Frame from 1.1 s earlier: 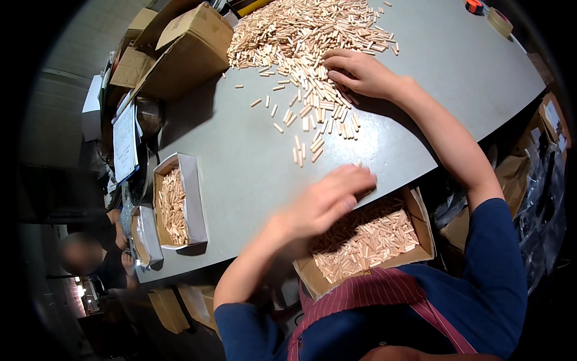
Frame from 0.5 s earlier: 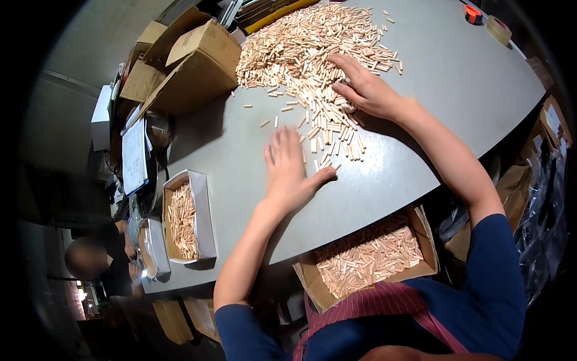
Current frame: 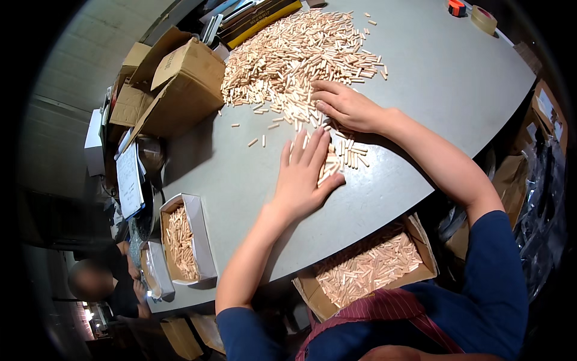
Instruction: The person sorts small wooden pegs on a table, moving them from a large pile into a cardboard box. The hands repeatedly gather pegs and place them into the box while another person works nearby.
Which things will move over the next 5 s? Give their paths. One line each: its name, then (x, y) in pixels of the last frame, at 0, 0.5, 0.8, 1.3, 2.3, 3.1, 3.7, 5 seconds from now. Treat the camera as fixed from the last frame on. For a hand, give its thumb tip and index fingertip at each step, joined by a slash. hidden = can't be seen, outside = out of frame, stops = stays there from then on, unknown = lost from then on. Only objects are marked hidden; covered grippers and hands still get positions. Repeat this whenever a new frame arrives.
bunch of small wooden pegs: (332, 153) (319, 204) (319, 200) (327, 195) (325, 213) stops
left hand: (338, 177)/(323, 136) (335, 233)/(315, 189) (338, 221)/(310, 176) (329, 225)/(321, 184) (290, 200)/(298, 179) (322, 195)/(325, 189) (207, 214)/(209, 207) (293, 194)/(298, 173)
right hand: (318, 107)/(312, 98) (315, 126)/(310, 110) (303, 166)/(292, 142) (321, 82)/(315, 79) (320, 96)/(317, 92) (322, 101)/(319, 98) (327, 101)/(322, 99) (327, 88)/(320, 80)

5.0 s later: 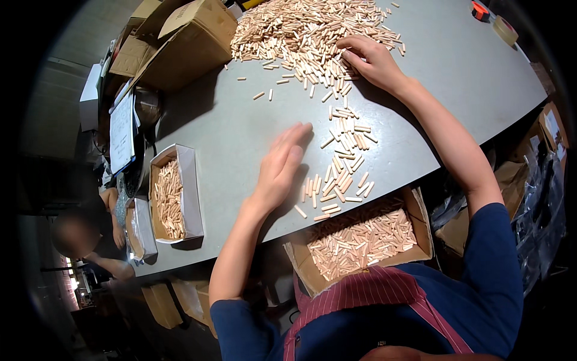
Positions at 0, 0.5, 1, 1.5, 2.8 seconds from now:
bunch of small wooden pegs: (339, 171) (346, 175) (349, 157) (345, 158) hidden
left hand: (298, 150)/(305, 130) (298, 230)/(320, 207) (347, 153)/(339, 114) (304, 124)/(315, 109) (380, 213)/(388, 211)
right hand: (345, 53)/(338, 45) (344, 57)/(338, 52) (350, 44)/(345, 37) (347, 47)/(342, 41) (358, 52)/(355, 52)

